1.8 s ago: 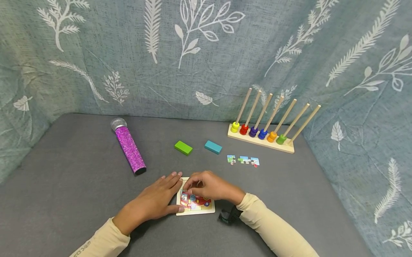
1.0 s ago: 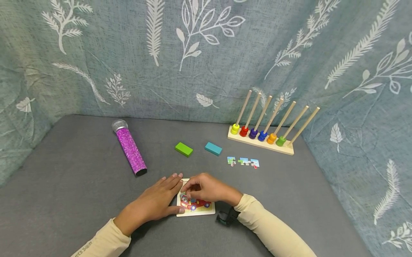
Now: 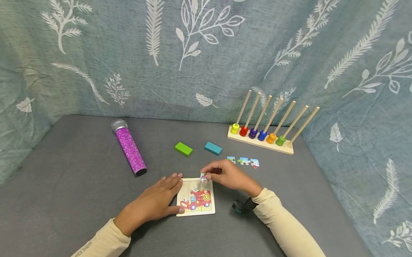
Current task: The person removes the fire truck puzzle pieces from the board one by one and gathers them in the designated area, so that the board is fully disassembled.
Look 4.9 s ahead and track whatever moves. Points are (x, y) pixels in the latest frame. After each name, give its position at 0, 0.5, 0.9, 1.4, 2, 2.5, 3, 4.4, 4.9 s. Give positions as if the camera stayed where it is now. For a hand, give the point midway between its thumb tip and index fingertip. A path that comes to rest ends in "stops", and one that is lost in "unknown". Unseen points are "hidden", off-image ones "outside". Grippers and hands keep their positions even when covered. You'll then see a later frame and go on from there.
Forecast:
pink and blue truck hood puzzle piece: (205, 178) (220, 168) (230, 164) (232, 167) (232, 171) (232, 173) hidden (234, 172) (234, 172)
right hand: (196, 173) (212, 163) (220, 160) (223, 162) (222, 166) (222, 167) (213, 170) (191, 186) (191, 187)

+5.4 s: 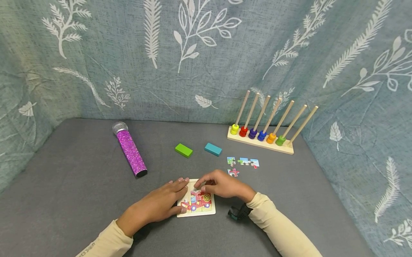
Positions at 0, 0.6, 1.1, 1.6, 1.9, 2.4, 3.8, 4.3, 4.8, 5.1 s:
red and blue truck cab puzzle piece: (196, 196) (196, 196) (195, 199) (199, 193) (200, 192) (213, 181) (243, 171) stops
right hand: (191, 187) (187, 187) (186, 190) (191, 185) (193, 184) (204, 174) (233, 163) (236, 165) stops

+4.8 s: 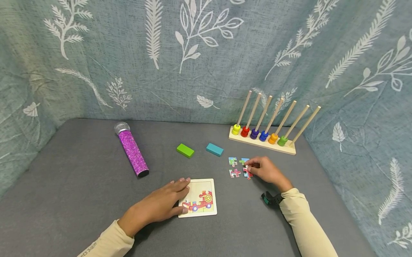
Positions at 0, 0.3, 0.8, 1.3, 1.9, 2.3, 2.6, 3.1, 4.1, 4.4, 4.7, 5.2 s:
right hand: (237, 166) (237, 166) (237, 165) (232, 163) (214, 178) (204, 184) (199, 186) (199, 187) (198, 191) stops

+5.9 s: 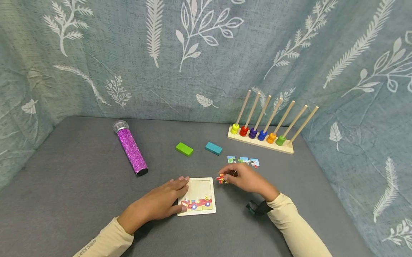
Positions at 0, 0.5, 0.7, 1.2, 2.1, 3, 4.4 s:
red and yellow hose reel puzzle piece: (223, 178) (239, 167) (247, 164) (256, 167) (257, 170) hidden (257, 171)
right hand: (214, 174) (231, 161) (237, 160) (247, 162) (248, 165) (232, 164) (185, 194)

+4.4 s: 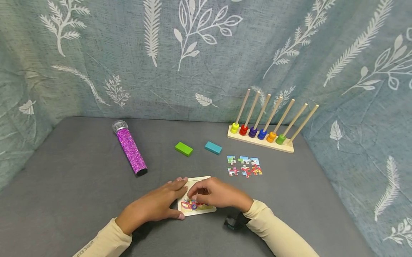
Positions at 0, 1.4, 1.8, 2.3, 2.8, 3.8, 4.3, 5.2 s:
truck bumper corner puzzle piece: (185, 206) (186, 206) (187, 205) (187, 206) (187, 204) (220, 189) (234, 183) (237, 182)
right hand: (185, 194) (181, 198) (181, 195) (178, 199) (177, 197) (210, 181) (224, 175) (226, 176)

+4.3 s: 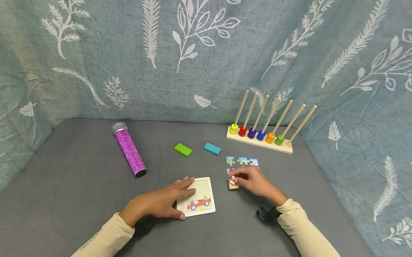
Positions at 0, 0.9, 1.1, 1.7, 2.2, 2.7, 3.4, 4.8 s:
right hand: (223, 176) (225, 177) (226, 177) (227, 173) (215, 180) (202, 187) (193, 196) (188, 201)

